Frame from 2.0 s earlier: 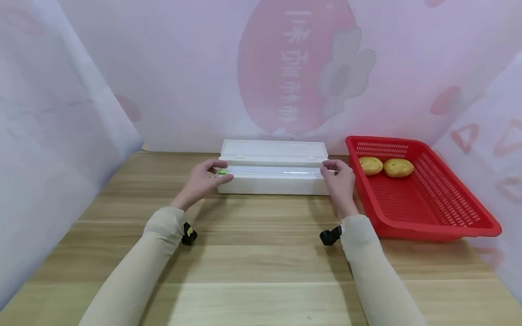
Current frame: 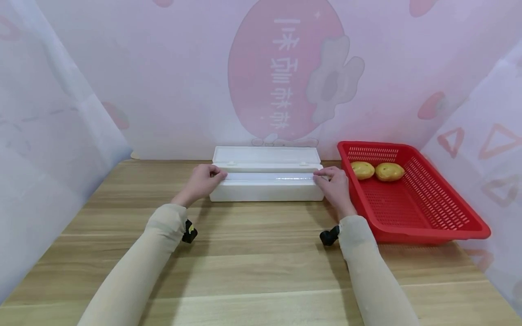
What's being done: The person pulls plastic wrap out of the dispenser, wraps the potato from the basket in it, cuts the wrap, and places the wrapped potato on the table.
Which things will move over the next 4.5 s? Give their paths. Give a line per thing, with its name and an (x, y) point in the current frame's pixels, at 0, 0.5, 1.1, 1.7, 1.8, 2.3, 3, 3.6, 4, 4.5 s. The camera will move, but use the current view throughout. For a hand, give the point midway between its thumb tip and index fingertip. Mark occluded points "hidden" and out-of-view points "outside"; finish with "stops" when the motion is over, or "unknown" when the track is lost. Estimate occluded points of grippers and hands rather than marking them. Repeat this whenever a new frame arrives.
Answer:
clear plastic wrap sheet: (268, 179) (268, 179) (269, 177) (268, 176) (267, 175) (268, 172) (268, 169) (267, 166) (268, 163) (269, 159)
left hand: (217, 175) (217, 173) (216, 174) (214, 172) (214, 171) (214, 163) (208, 155) (204, 149) (204, 142) (204, 134)
right hand: (303, 174) (301, 174) (304, 171) (305, 168) (305, 167) (307, 163) (310, 155) (314, 148) (317, 143) (321, 136)

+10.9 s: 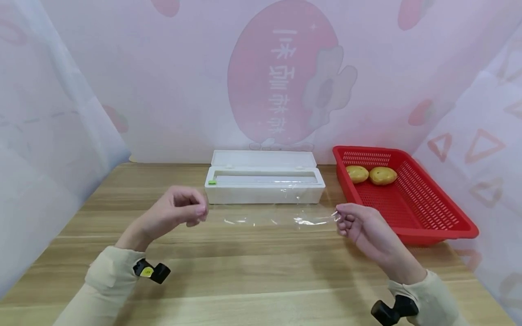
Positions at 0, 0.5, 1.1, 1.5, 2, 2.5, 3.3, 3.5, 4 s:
clear plastic wrap sheet: (271, 205) (269, 215) (264, 226) (265, 226) (266, 231) stops
left hand: (195, 210) (207, 215) (204, 245) (204, 245) (210, 248) (213, 258) (210, 262) stops
right hand: (326, 205) (312, 225) (311, 250) (311, 250) (309, 262) (311, 263) (314, 239) (319, 225) (343, 179)

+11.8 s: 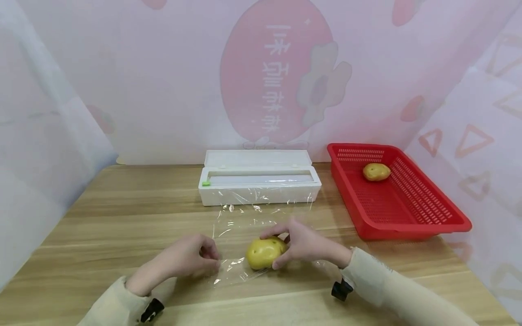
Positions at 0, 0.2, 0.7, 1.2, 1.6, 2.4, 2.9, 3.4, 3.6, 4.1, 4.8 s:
clear plastic wrap sheet: (264, 233) (264, 229) (264, 229) (264, 229) (264, 229) (263, 230) (263, 229) (264, 227) (264, 226) (263, 221) (264, 218)
yellow potato: (267, 253) (267, 253) (267, 253) (267, 257) (266, 257) (265, 257) (264, 258) (265, 256) (264, 254) (262, 245) (263, 241)
left hand: (209, 263) (220, 256) (239, 264) (239, 267) (232, 280) (232, 271) (246, 261) (250, 255) (249, 254) (246, 245) (247, 241)
right hand: (256, 252) (257, 251) (256, 249) (266, 244) (267, 245) (262, 251) (262, 251) (262, 249) (262, 247) (262, 244) (257, 238)

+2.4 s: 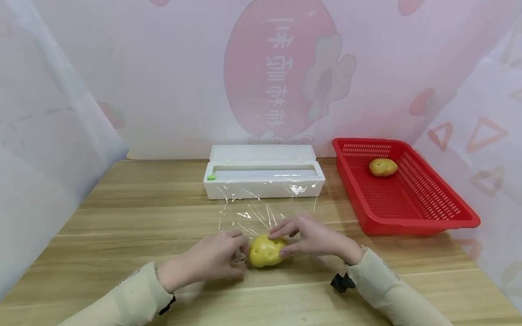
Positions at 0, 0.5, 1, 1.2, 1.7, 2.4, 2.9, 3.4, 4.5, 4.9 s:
clear plastic wrap sheet: (266, 224) (266, 223) (267, 221) (267, 220) (266, 215) (267, 212) (267, 209) (267, 205) (265, 203) (264, 201)
yellow potato: (268, 251) (267, 251) (268, 250) (267, 247) (265, 239) (267, 235) (267, 231) (267, 225) (261, 221) (259, 216)
left hand: (235, 263) (249, 254) (254, 249) (253, 248) (250, 238) (250, 234) (258, 230) (260, 220) (250, 208) (247, 207)
right hand: (265, 244) (265, 244) (265, 243) (265, 240) (265, 237) (261, 232) (262, 226) (267, 220) (261, 219) (259, 217)

